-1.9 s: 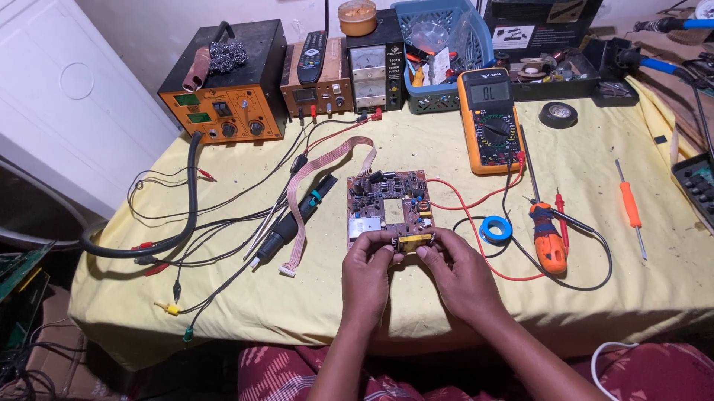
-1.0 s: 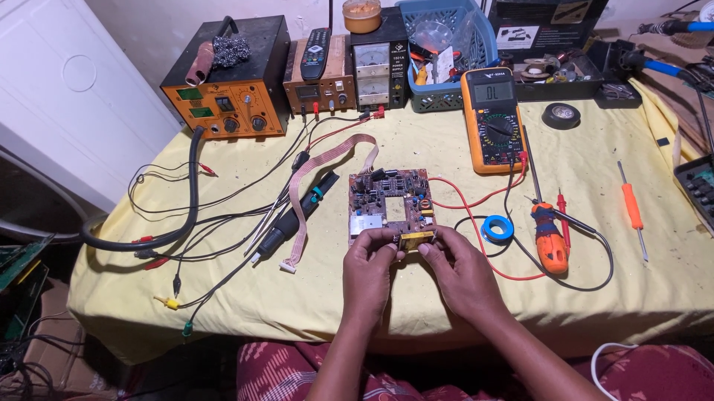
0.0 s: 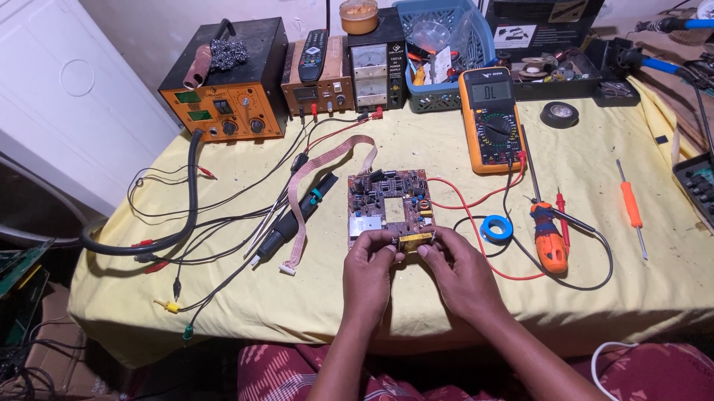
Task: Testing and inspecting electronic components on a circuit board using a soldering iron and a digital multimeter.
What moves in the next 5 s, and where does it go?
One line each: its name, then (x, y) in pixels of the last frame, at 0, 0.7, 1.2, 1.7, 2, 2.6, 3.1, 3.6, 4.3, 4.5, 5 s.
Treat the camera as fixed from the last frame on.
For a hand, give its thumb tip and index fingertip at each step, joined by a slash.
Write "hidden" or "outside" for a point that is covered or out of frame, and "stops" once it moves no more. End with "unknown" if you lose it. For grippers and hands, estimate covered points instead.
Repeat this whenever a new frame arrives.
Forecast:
left hand: (390, 252)/(394, 236) (390, 251)/(393, 235) (391, 245)/(398, 235) (393, 244)/(399, 235) (391, 249)/(398, 234) (393, 253)/(399, 235) (391, 250)/(400, 235) (404, 237)/(397, 219) (409, 238)/(405, 218) (410, 243)/(405, 221) (413, 246)/(402, 219)
right hand: (423, 249)/(420, 232) (422, 249)/(420, 232) (423, 249)/(422, 234) (424, 250)/(422, 235) (423, 249)/(423, 236) (425, 250)/(423, 237) (424, 250)/(422, 238) (425, 242)/(422, 238) (443, 237)/(436, 221) (444, 236)/(434, 231) (447, 232)/(439, 234)

